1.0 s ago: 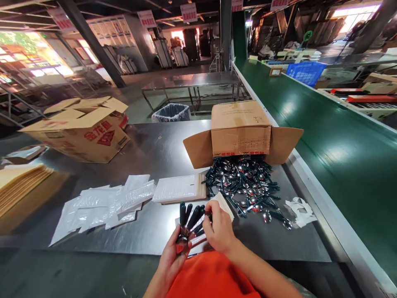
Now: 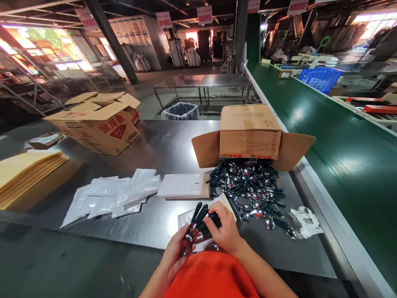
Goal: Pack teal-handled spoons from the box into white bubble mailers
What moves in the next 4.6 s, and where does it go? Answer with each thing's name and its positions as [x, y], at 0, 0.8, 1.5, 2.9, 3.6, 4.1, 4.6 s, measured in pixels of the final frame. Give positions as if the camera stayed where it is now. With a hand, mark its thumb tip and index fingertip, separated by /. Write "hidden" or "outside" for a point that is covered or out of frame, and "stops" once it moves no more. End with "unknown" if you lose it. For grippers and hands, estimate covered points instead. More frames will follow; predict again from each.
bunch of teal-handled spoons: [200, 225] [201, 228] [224, 234] [272, 229] [250, 219] [245, 214] [236, 206]
white bubble mailer: [208, 217] [208, 217] [208, 217] [203, 221] [210, 226] [200, 216] hidden
left hand: [190, 224]/[192, 227] [193, 225]/[192, 227] [213, 183]/[214, 177] [220, 213]/[222, 215] [222, 221]/[222, 218] [224, 211]/[225, 208] unknown
right hand: [206, 217]/[206, 214] [205, 215]/[206, 217] [236, 217]/[239, 219] [292, 224]/[294, 229] [261, 215]/[262, 215] unknown

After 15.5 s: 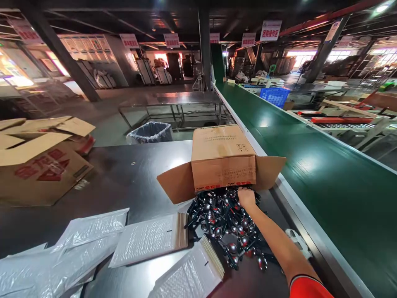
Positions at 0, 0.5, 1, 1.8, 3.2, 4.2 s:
bunch of teal-handled spoons: hidden [246, 225] [249, 232] [255, 250] [196, 286] [163, 281]
right hand: [239, 197]/[241, 192] [237, 219]/[240, 222] unknown

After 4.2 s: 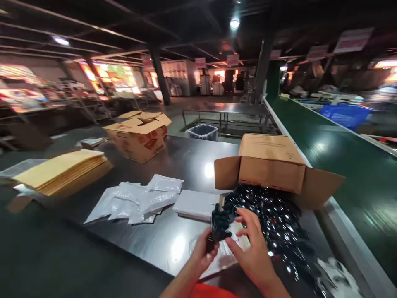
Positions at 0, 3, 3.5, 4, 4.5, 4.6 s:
bunch of teal-handled spoons: [221, 223] [227, 246] [232, 252] [255, 265] [268, 276] [266, 273]
left hand: [215, 228]/[215, 235] [220, 241]/[214, 246] [221, 248]/[218, 251] [237, 220]/[238, 222] [231, 253]/[234, 251] unknown
right hand: [230, 236]/[233, 215] [235, 244]/[230, 233] [235, 239]/[235, 244] [274, 253]/[271, 258] [288, 268]/[287, 275] [285, 266]/[285, 272]

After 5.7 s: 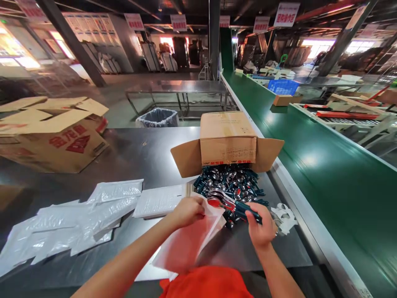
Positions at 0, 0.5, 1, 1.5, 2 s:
bunch of teal-handled spoons: [232, 204] [221, 223] [211, 224] hidden hidden
white bubble mailer: [189, 237] [193, 241] [210, 236] [218, 242] [220, 238]
left hand: [201, 215]/[201, 218] [205, 222]/[210, 222] [206, 232]/[212, 238] [203, 227]/[208, 229] [195, 217]/[204, 214]
right hand: [248, 210]/[248, 208] [231, 242]/[230, 232] [237, 217]/[228, 192] [231, 223]/[222, 221] [234, 229]/[225, 222]

